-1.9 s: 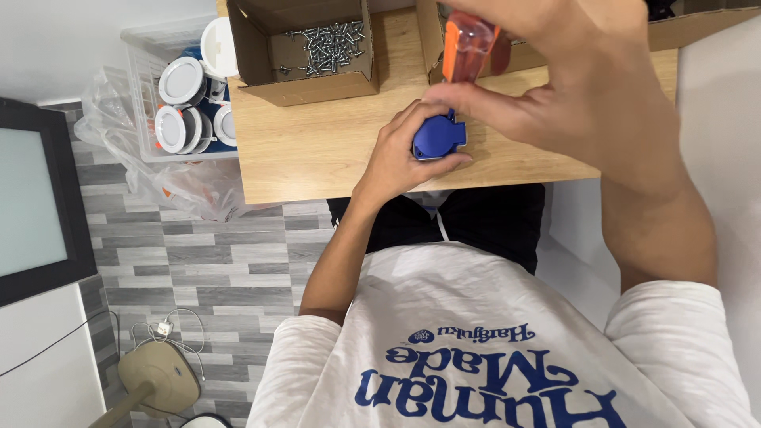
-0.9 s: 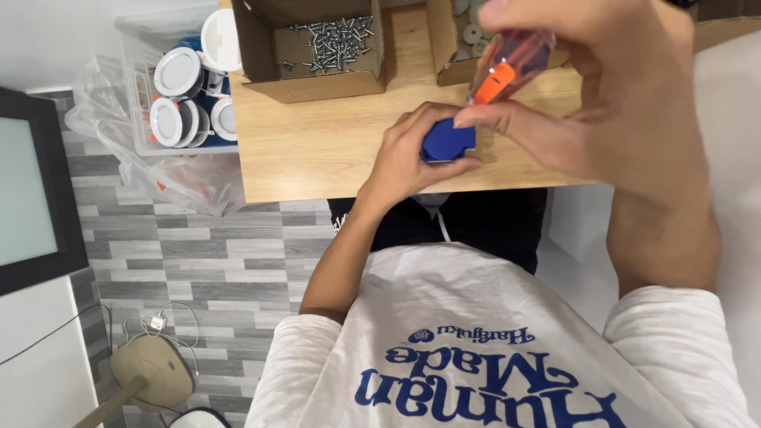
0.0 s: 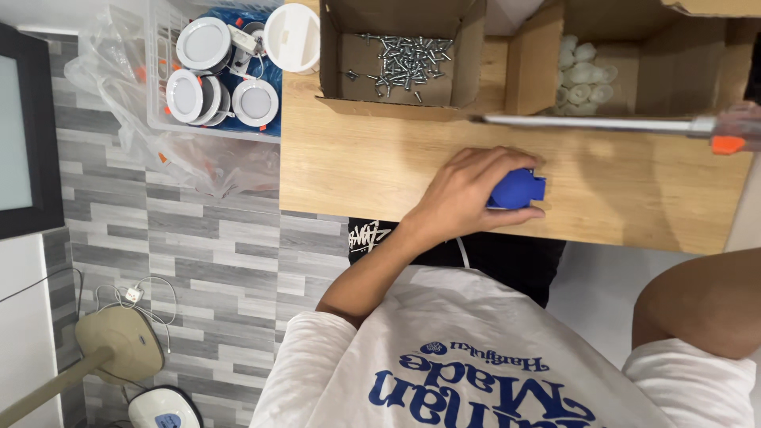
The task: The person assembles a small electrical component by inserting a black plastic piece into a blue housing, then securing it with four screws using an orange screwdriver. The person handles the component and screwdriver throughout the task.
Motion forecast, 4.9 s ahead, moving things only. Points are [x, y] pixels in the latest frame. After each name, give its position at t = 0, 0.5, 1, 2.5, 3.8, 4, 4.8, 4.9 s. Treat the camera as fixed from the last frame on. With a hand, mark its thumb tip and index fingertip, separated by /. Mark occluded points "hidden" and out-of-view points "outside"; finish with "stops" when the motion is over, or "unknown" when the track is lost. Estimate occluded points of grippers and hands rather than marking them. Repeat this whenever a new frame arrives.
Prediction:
orange-handled screwdriver: [696, 127] [474, 44] [430, 50] [672, 189] [665, 249] [664, 262] [731, 243] [725, 239]
blue and white socket housing: [516, 189] [514, 189] [516, 190] [517, 223] [517, 223] [517, 223] [510, 210] [509, 208]
small silver screw: hidden hidden hidden [445, 60] [467, 200] [468, 208] [546, 239] [550, 239]
left hand: [544, 219]/[537, 171] [544, 219]/[526, 172] [544, 221]/[526, 170] [444, 70]/[448, 61] [471, 218]/[465, 209] [472, 223]/[466, 219] [506, 229]/[551, 206] [512, 232]/[549, 200]
right hand: [700, 167]/[715, 79] [485, 66]/[547, 44] [434, 62]/[465, 50] [704, 199]/outside [712, 291]/outside [708, 300]/outside outside outside

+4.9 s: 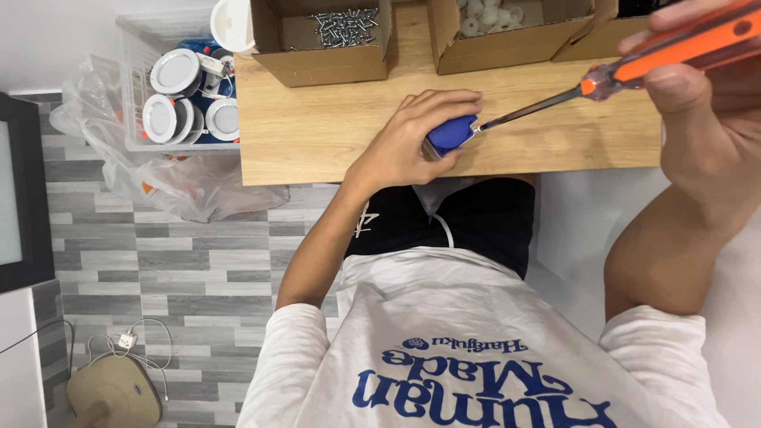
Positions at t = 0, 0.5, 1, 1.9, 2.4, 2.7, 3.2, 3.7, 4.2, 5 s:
orange-handled screwdriver: [612, 78] [573, 69] [546, 63] [539, 61] [528, 58] [531, 66] [533, 69] [535, 63] [537, 57] [528, 52]
left hand: [460, 160]/[482, 115] [474, 153]/[477, 109] [487, 162]/[480, 120] [480, 172]/[478, 108] stops
right hand: [664, 62]/[660, 32] [589, 58]/[650, 15] [541, 85]/[601, 23] [573, 71]/[533, 48] [476, 61]/[539, 70] [443, 63]/[561, 47] [533, 97]/[523, 63] unknown

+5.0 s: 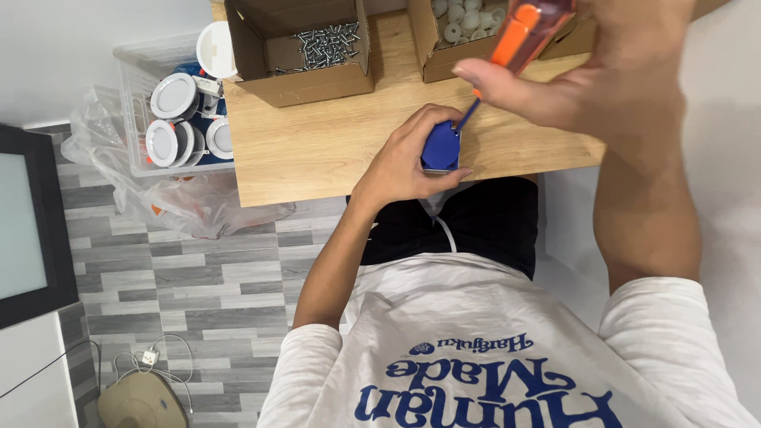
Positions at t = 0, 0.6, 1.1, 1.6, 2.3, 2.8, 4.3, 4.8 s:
orange-handled screwdriver: [503, 57] [496, 64] [503, 66] [503, 67] [497, 62] [489, 63] [488, 83] [499, 90]
right hand: [461, 54]/[534, 45] [508, 75]/[493, 59] [454, 91]/[529, 35] [445, 74]/[520, 29] [454, 73]/[518, 44] [487, 79]/[506, 53] [474, 123]/[512, 55] [477, 113]/[527, 30]

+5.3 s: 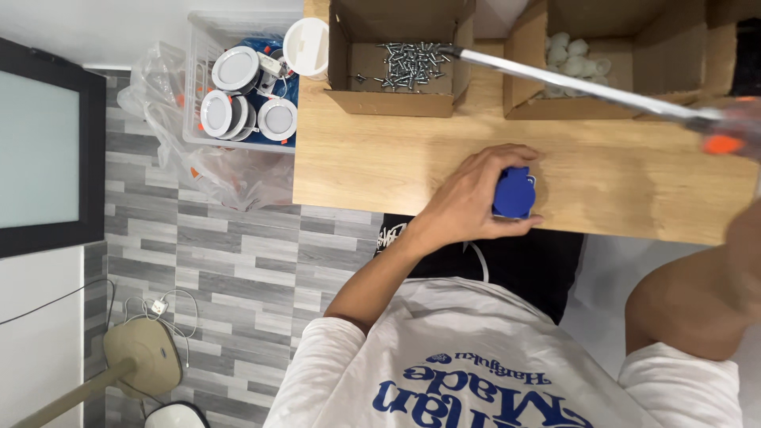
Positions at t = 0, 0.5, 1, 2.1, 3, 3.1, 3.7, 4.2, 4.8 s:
orange-handled screwdriver: [666, 109] [471, 61] [451, 65] [607, 127] [643, 173] [642, 182] [715, 232] outside [757, 211]
blue and white socket housing: [514, 194] [512, 174] [512, 175] [506, 179] stops
small silver screw: hidden hidden hidden [423, 98] [429, 75] [428, 81] [462, 152] [506, 216] [582, 239]
left hand: [543, 230]/[528, 168] [537, 212]/[530, 160] [536, 207]/[527, 161] [430, 79]/[426, 27] [442, 88]/[446, 76] [442, 95]/[447, 84] [473, 167]/[476, 153] [516, 234]/[526, 218] [489, 209]/[550, 181]
right hand: [743, 176]/[732, 137] [486, 77]/[492, 93] [465, 79]/[483, 77] [667, 155]/[732, 149] [716, 231]/outside [711, 242]/outside outside outside outside

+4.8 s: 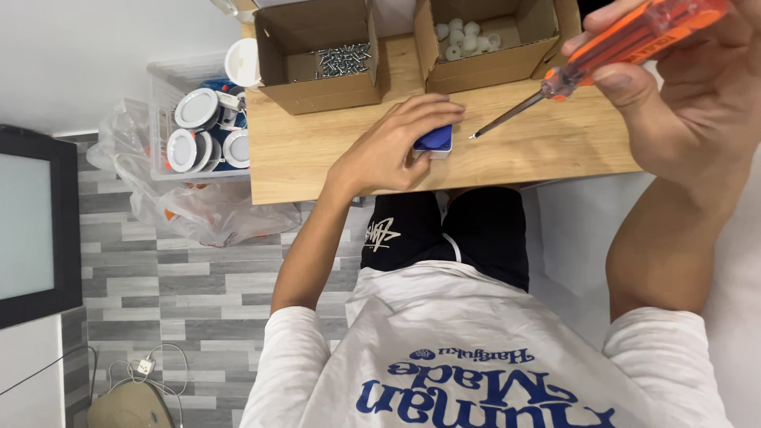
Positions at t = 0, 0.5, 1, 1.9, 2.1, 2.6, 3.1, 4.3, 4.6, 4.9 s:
orange-handled screwdriver: [577, 71] [559, 55] [523, 45] [511, 63] [514, 67] [508, 58] [506, 56] [505, 67] [511, 73] [507, 75]
blue and white socket housing: [434, 137] [449, 142] [447, 143] [448, 154] stops
small silver screw: hidden [430, 150] [430, 157] [436, 169] stops
small silver screw: [472, 137] [474, 117] [462, 106] [466, 124] [467, 123] [467, 130] stops
left hand: [423, 162]/[465, 125] [473, 181]/[470, 124] stops
right hand: [605, 72]/outside [571, 62]/outside [532, 59]/outside [514, 77]/[522, 44] [520, 82]/[500, 57] [475, 47]/[542, 33] [512, 65]/[511, 37] [506, 70]/[501, 75] [514, 87]/[533, 67] [461, 82]/[512, 76]

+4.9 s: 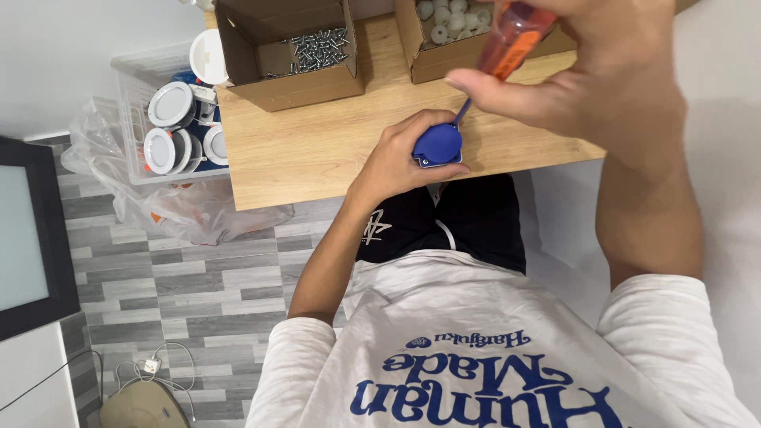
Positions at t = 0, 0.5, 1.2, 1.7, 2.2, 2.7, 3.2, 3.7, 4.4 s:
right hand: [446, 72]/[503, 63] [427, 54]/[526, 58] [487, 102]/[491, 58] [463, 42]/[486, 22] [502, 73]/[496, 48] [474, 97]/[496, 58] [452, 56]/[515, 2] [469, 46]/[533, 11] [470, 101]/[515, 40]

